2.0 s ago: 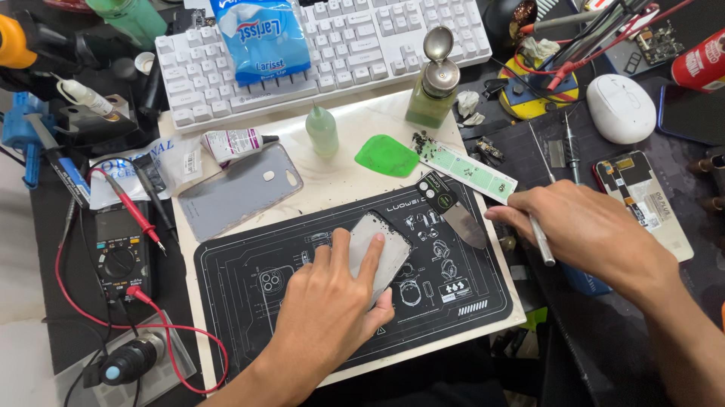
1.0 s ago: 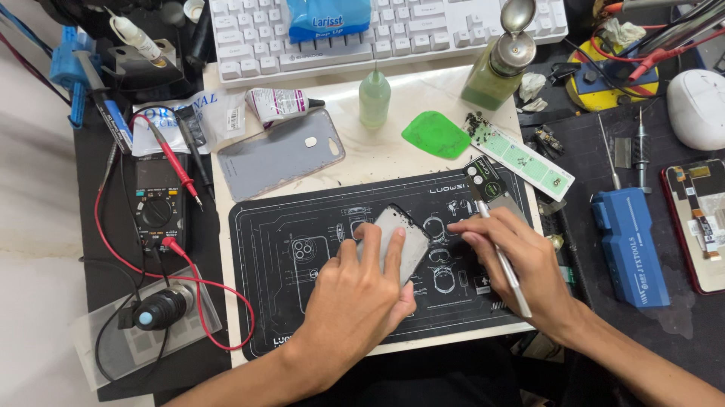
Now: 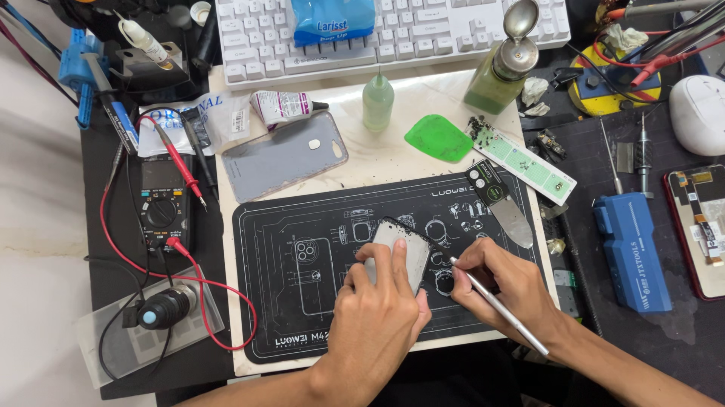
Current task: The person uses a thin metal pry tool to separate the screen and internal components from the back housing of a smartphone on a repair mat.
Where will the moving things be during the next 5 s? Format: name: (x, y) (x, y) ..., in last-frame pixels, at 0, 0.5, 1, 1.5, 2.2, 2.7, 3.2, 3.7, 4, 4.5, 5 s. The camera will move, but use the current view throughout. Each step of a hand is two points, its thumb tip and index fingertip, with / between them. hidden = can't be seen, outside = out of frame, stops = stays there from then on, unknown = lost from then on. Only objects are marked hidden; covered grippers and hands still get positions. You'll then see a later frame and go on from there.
smartphone housing with silver inner plate: (394, 259) (394, 258) (390, 248) (393, 254) (393, 254) (388, 249) stops
thin silver metal pry tool: (493, 300) (488, 295) (492, 288) (497, 295) (494, 293) (483, 284) (490, 283) (474, 303) (485, 313) (475, 286) (464, 278)
left hand: (421, 294)/(389, 242) (421, 290)/(392, 239) (401, 289)/(391, 229) (415, 290)/(391, 237) (415, 291)/(391, 235) (404, 287)/(387, 232) (399, 287)/(387, 229) stops
right hand: (451, 278)/(464, 268) (452, 276)/(464, 269) (455, 275)/(461, 260) (455, 274)/(467, 264) (455, 276)/(466, 265) (452, 278)/(454, 257) (449, 268)/(453, 255) (453, 295)/(451, 275) (458, 299)/(466, 291) (447, 275)/(446, 258) (437, 273)/(440, 258)

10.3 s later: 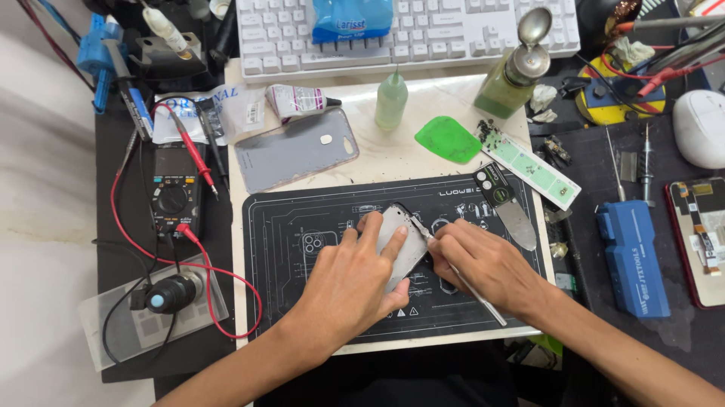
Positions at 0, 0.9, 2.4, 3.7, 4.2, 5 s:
smartphone housing with silver inner plate: (391, 248) (412, 244) (455, 244) (453, 244) stops
thin silver metal pry tool: (458, 271) (494, 240) (549, 242) (529, 247) (510, 249) (498, 253)
left hand: (403, 284)/(396, 226) (415, 276)/(425, 223) (457, 292)/(465, 227) (456, 291)/(461, 229) (456, 288)/(460, 228) (449, 290)/(454, 233)
right hand: (435, 266)/(438, 248) (449, 237)/(454, 212) (504, 235)/(517, 218) (495, 232)/(497, 220) (485, 244)/(495, 230) (476, 252)/(494, 236)

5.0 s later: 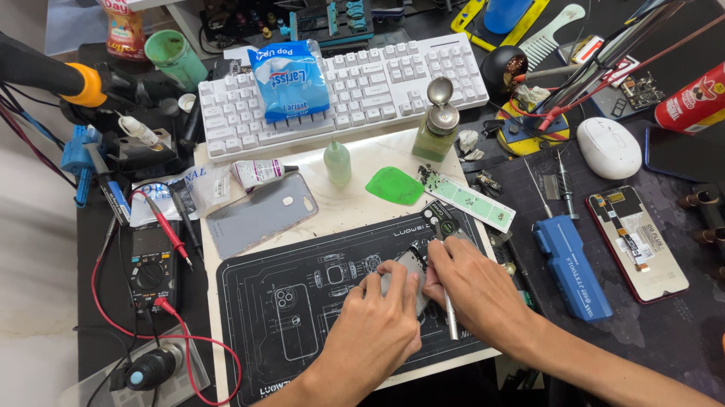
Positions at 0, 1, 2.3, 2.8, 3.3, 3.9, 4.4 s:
smartphone housing with silver inner plate: (402, 285) (402, 278) (377, 284) (353, 291) stops
thin silver metal pry tool: (446, 285) (474, 268) (493, 270) (442, 310) (437, 307) stops
left hand: (410, 326)/(405, 272) (416, 324)/(411, 259) (389, 323)/(383, 266) (366, 326)/(357, 275) stops
right hand: (428, 287)/(440, 269) (437, 268)/(448, 246) (458, 251)/(449, 233) (408, 305)/(413, 292) (405, 303)/(408, 288) (406, 306)/(411, 291) (406, 310)/(409, 290)

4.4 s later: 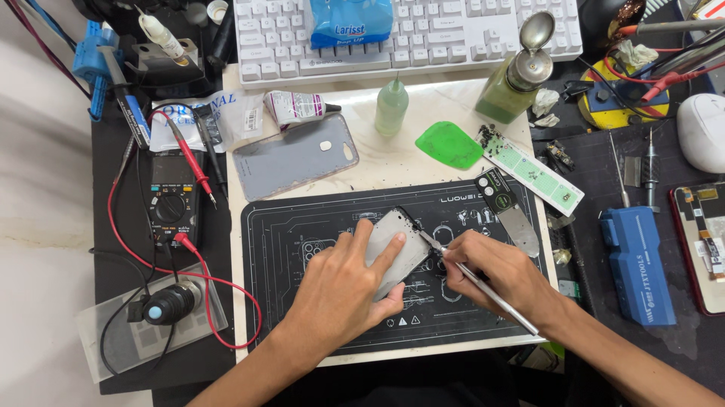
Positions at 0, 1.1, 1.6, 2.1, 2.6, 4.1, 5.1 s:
left hand: (399, 292)/(398, 236) (398, 293)/(398, 238) (400, 292)/(401, 237) (400, 293)/(400, 239) (400, 293)/(400, 237) (403, 300)/(383, 235) (402, 301)/(382, 237)

